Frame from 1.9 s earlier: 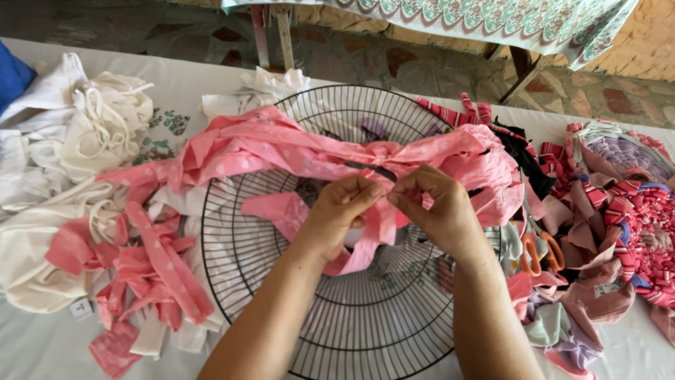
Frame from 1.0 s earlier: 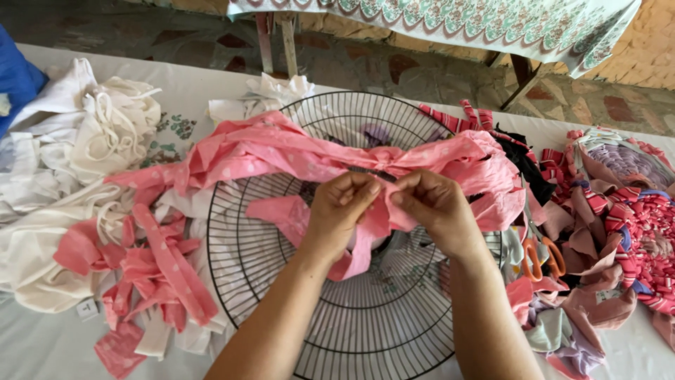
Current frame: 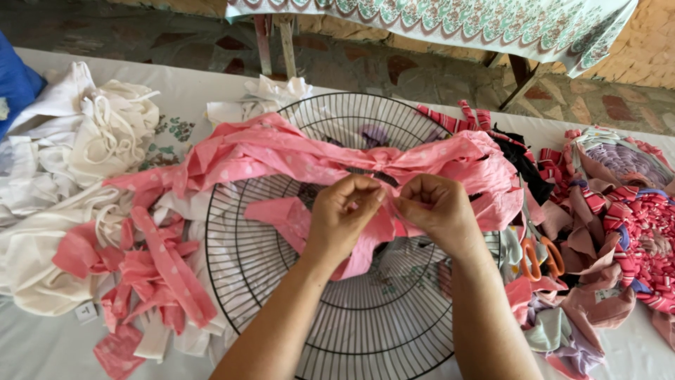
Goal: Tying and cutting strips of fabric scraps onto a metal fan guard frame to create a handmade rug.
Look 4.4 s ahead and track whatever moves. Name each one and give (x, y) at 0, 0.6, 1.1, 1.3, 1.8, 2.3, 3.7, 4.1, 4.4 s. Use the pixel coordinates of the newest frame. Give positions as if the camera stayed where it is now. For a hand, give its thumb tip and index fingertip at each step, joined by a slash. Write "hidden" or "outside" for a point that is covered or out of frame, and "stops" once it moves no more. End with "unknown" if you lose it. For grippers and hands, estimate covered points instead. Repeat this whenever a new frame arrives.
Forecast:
left hand: (384, 194)/(382, 187) (388, 195)/(388, 191) (385, 196)/(389, 190) (375, 196)/(387, 189) (382, 199)/(385, 192) (393, 209)/(391, 192) (381, 202)/(381, 195) (357, 183)/(356, 183) (361, 183)/(360, 167)
right hand: (394, 208)/(402, 205) (393, 207)/(396, 200) (393, 201)/(393, 188) (393, 201)/(395, 192) (393, 206)/(392, 196) (392, 206)/(390, 197) (394, 204)/(395, 200) (400, 203)/(402, 200) (403, 201)/(404, 200)

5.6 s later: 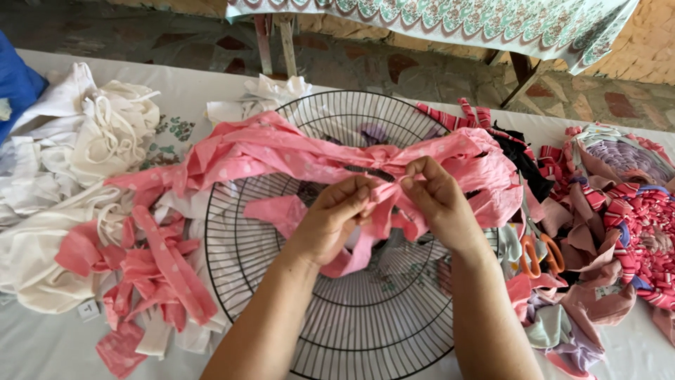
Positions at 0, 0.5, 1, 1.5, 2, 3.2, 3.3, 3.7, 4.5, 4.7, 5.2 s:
knotted pink fabric strip: (386, 198) (348, 174) (296, 155) (368, 185) (387, 196) (382, 201) (381, 201) (380, 201) (381, 203) (381, 192) (392, 192)
left hand: (371, 192)/(380, 191) (303, 150)/(312, 152) (236, 153)/(245, 160) (349, 175)/(354, 168) (375, 190)/(381, 180) (370, 195)/(380, 186) (371, 196)/(381, 185) (372, 196)/(379, 186) (378, 193)/(375, 192) (368, 185)/(368, 185) (390, 199)/(383, 189)
right hand: (403, 182)/(401, 176) (394, 200)/(400, 208) (508, 141)/(497, 161) (457, 158)/(460, 164) (399, 187)/(399, 181) (387, 193)/(392, 185) (386, 190)/(390, 183) (380, 191)/(388, 186) (388, 183)/(387, 188) (395, 184)/(399, 189) (393, 197)/(385, 194)

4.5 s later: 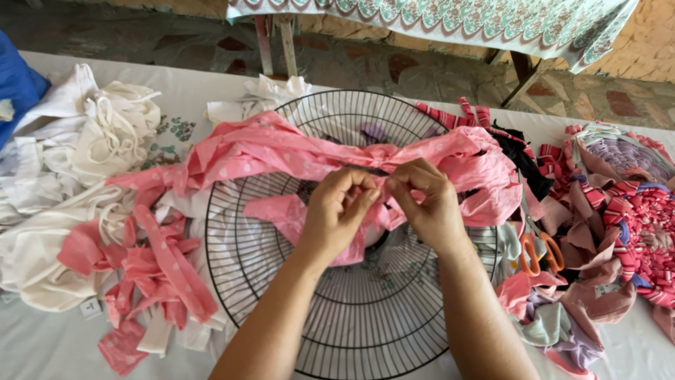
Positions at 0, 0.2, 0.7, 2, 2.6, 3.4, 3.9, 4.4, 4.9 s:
knotted pink fabric strip: (382, 203) (382, 192) (393, 192) (388, 201) (432, 195) (409, 215) (414, 206) (416, 223) (423, 217)
left hand: (378, 193)/(375, 192) (369, 184)/(368, 184) (391, 198)/(384, 189) (364, 212)/(357, 212) (409, 233)/(416, 180) (395, 227)/(404, 236) (398, 228)/(407, 230) (407, 232)/(413, 244) (413, 218)/(422, 233)
right hand: (388, 182)/(388, 188) (396, 184)/(400, 188) (393, 197)/(385, 193) (665, 181)/(641, 153) (539, 173)/(508, 194) (667, 175)/(629, 169) (440, 201)/(458, 151) (458, 177)/(462, 171) (429, 200)/(427, 191)

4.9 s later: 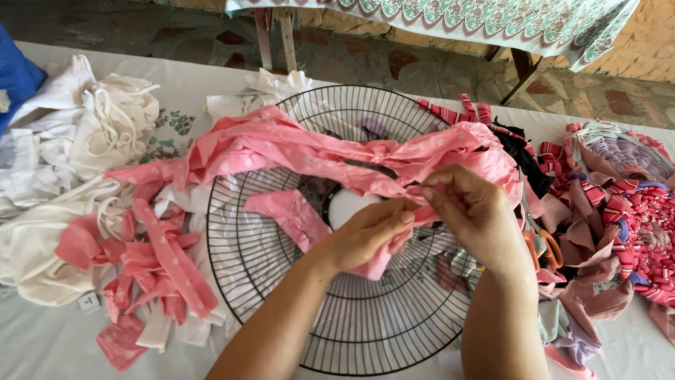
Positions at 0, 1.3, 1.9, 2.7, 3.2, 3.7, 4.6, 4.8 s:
knotted pink fabric strip: (422, 214) (406, 199) (414, 204) (406, 202) (383, 186) (387, 186) (397, 185) (403, 187)
orange-handled scissors: (544, 246) (544, 246) (544, 246) (544, 246) (544, 246) (544, 246) (575, 256) (649, 250)
left hand: (412, 215)/(421, 230) (383, 203)/(376, 204) (391, 212)/(394, 212) (402, 212)/(395, 200) (369, 195)/(365, 193) (373, 189)/(373, 189) (372, 189)/(376, 182) (376, 192)/(383, 184)
right hand: (428, 197)/(426, 189) (590, 149)/(603, 158) (461, 182)/(465, 151) (421, 209)/(424, 220) (511, 197)/(508, 187) outside (585, 264)/(573, 253) (641, 296)/(584, 271)

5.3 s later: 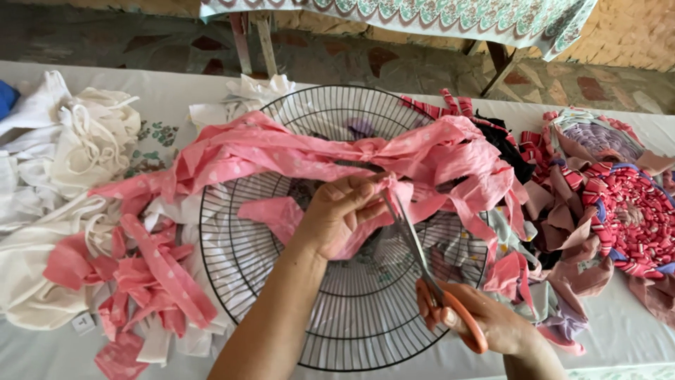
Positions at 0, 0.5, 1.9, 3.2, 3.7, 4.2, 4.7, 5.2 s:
knotted pink fabric strip: (392, 190) (401, 202) (402, 206) (391, 228) (432, 217) (420, 212) (387, 223) (370, 233)
orange-handled scissors: (428, 277) (422, 265) (557, 222) (540, 244) stops
left hand: (364, 193)/(369, 187) (377, 205)/(381, 201) (384, 203)/(386, 204) (384, 213)/(393, 208) (413, 221)/(393, 242) (264, 204)/(266, 206) (205, 205)/(190, 203) (328, 192)/(351, 175)
right hand: (439, 313)/(426, 316) (422, 291)/(413, 296) (550, 235)/(558, 244) (397, 245)/(396, 227) (467, 219)/(468, 231) (552, 219)/(544, 225) (506, 191)/(519, 184) (389, 228)/(385, 216)

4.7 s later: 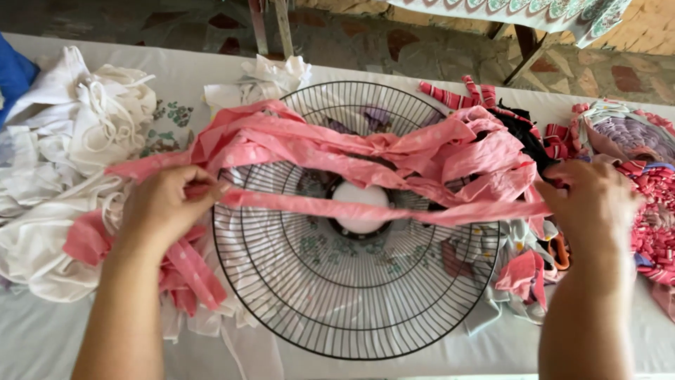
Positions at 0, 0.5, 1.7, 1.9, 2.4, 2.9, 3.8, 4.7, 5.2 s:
knotted pink fabric strip: (406, 215) (387, 225) (367, 243) (366, 247) (363, 251) hidden hidden hidden hidden
bundle of long pink fabric strips: (361, 149) (368, 150) (365, 208) (364, 221) (363, 218) (374, 196) (338, 140) (382, 127) (356, 61)
left hand: (225, 190)/(211, 188) (347, 181)/(370, 165) (328, 205)/(334, 208) (318, 223)/(323, 225) (318, 249)/(310, 175) (258, 202)/(263, 187) (109, 113)/(113, 94) (368, 193)/(365, 101) (229, 73)/(230, 63)
right hand: (534, 186)/(549, 180) (408, 221)/(404, 208) (399, 218)/(395, 207) (385, 177)/(384, 149) (405, 219)/(408, 171) (472, 208)/(464, 187) (504, 190)/(485, 161) unknown

